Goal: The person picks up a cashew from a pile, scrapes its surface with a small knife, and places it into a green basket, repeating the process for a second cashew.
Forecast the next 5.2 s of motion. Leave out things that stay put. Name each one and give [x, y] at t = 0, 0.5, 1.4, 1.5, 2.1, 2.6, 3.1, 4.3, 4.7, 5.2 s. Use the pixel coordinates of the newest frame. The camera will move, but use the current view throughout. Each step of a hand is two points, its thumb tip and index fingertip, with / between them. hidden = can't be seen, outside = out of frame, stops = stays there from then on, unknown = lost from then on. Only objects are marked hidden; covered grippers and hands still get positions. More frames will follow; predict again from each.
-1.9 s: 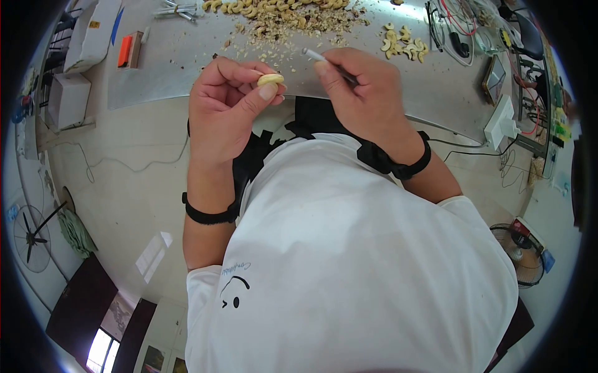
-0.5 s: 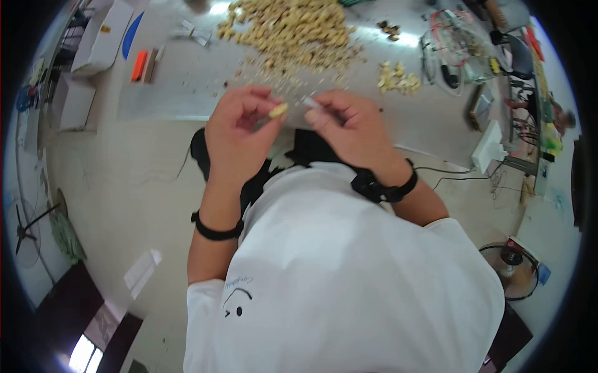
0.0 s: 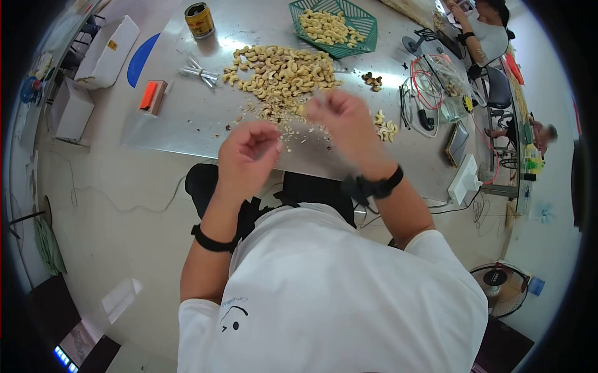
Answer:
small silver knife: [320, 97] [282, 46] [294, 104] [297, 116] [315, 141] [315, 147] [316, 147] [321, 133] [314, 136] [316, 136]
pale cashew: hidden hidden [278, 112] [280, 116] [293, 140] [295, 141] [295, 141] [291, 133] [288, 128] [294, 134]
left hand: [276, 145]/[273, 129] [245, 125]/[257, 122] [280, 132]/[274, 109] [286, 136]/[285, 115] [297, 150]/[293, 142] [299, 152]/[287, 136] [297, 151]/[288, 142] [287, 139]/[281, 134] [288, 136]/[282, 131] [294, 142]/[288, 135]
right hand: [310, 107]/[310, 104] [281, 53]/[281, 44] [281, 116]/[288, 109] [286, 129]/[292, 121] [320, 148]/[318, 146] [323, 152]/[320, 149] [324, 153]/[322, 151] [325, 141]/[324, 133] [318, 143]/[317, 135] [320, 144]/[321, 137]

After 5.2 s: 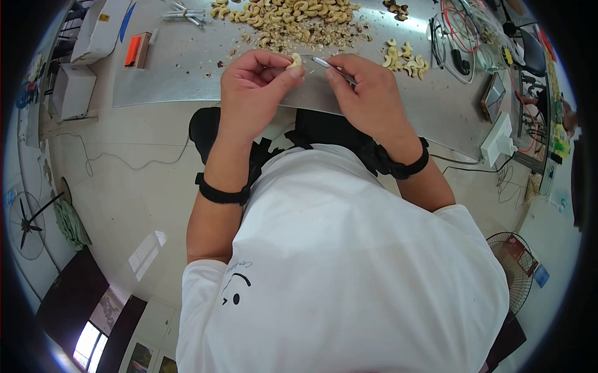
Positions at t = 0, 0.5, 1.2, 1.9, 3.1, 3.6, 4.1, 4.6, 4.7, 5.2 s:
small silver knife: [324, 63] [325, 65] [316, 67] [315, 65] [318, 70] [316, 66] [318, 62] [313, 66] [312, 65] [306, 50]
pale cashew: [295, 62] [282, 62] [285, 63] [269, 55] [285, 62] [284, 58] [285, 62] [283, 63] [284, 62] [289, 61]
left hand: [295, 71]/[288, 62] [287, 69]/[277, 60] [289, 71]/[271, 61] [272, 63]/[264, 53] [288, 73]/[281, 60] [285, 68]/[280, 60] [273, 66]/[275, 58] [267, 62]/[275, 58] [268, 63]/[276, 58] [275, 60]/[279, 56]
right hand: [330, 72]/[331, 65] [331, 75]/[332, 67] [324, 76]/[323, 66] [320, 75]/[320, 68] [326, 79]/[325, 73] [323, 76]/[325, 70] [324, 73]/[325, 66] [321, 78]/[321, 70] [322, 76]/[321, 68] [293, 64]/[295, 57]

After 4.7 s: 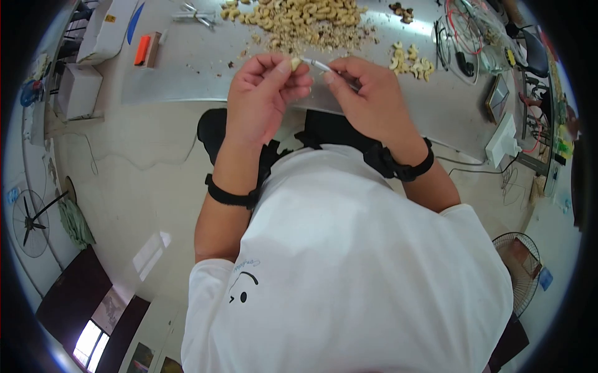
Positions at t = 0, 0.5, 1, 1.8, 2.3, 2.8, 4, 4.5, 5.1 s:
small silver knife: [322, 66] [317, 51] outside [324, 15] [341, 45] [347, 57] [313, 70] [319, 62] [315, 71]
pale cashew: hidden hidden hidden [298, 36] [314, 68] [313, 78] [286, 64] [292, 73] [289, 73]
left hand: [281, 63]/[288, 59] [287, 60]/[291, 57] [283, 69]/[284, 59] [295, 60]/[280, 34] [314, 80]/[311, 55] [317, 87]/[311, 69] [294, 74]/[282, 65] [297, 81]/[287, 70] [297, 84]/[287, 77]
right hand: [332, 77]/[332, 69] [305, 65]/[306, 58] outside [307, 33]/[302, 28] [325, 64]/[318, 59] [327, 78]/[324, 66] [318, 77]/[322, 78] [324, 72]/[329, 69] [321, 79]/[324, 77]

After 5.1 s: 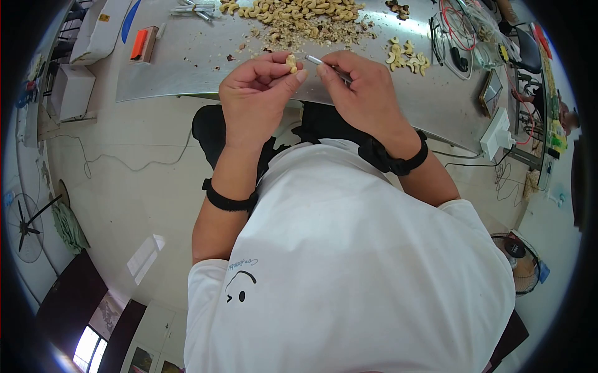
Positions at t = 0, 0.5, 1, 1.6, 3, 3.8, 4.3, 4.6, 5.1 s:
small silver knife: [318, 62] [320, 58] [326, 57] [316, 65] [309, 69] [305, 69] [308, 75] [316, 64] [309, 74]
pale cashew: [292, 63] [300, 72] [290, 61] [288, 61] [280, 60] [275, 70] [280, 70] [285, 74] [280, 68]
left hand: [299, 74]/[290, 67] [302, 83]/[298, 79] [293, 72]/[286, 64] [284, 70]/[278, 58] [284, 74]/[270, 59] [282, 79]/[259, 64] [287, 80]/[264, 66] [286, 83]/[270, 69] [276, 77]/[271, 70]
right hand: [323, 69]/[326, 68] [326, 66]/[329, 65] [333, 65]/[334, 64] [324, 75]/[323, 70] [317, 78]/[319, 76] [313, 77]/[315, 70] [316, 83]/[318, 77] [322, 74]/[324, 69] [316, 84]/[318, 78]

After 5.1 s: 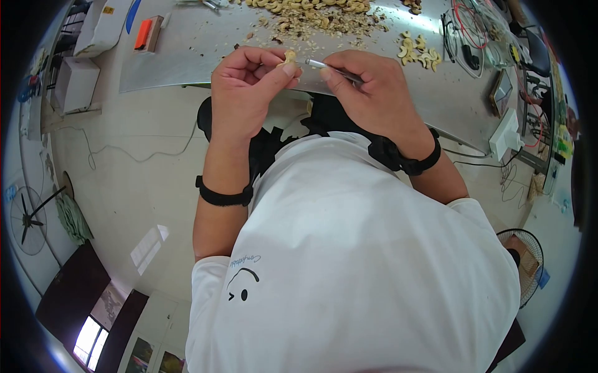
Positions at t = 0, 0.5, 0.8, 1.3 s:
small silver knife: [320, 64] [320, 65] [333, 50] [324, 66]
pale cashew: [290, 57] [294, 58] [301, 66] [299, 61]
left hand: [285, 66]/[280, 59] [291, 67]/[285, 63] [296, 73]/[288, 68] [299, 72]/[287, 64]
right hand: [327, 74]/[329, 69] [328, 75]/[330, 72] [338, 62]/[339, 59] [334, 76]/[333, 71]

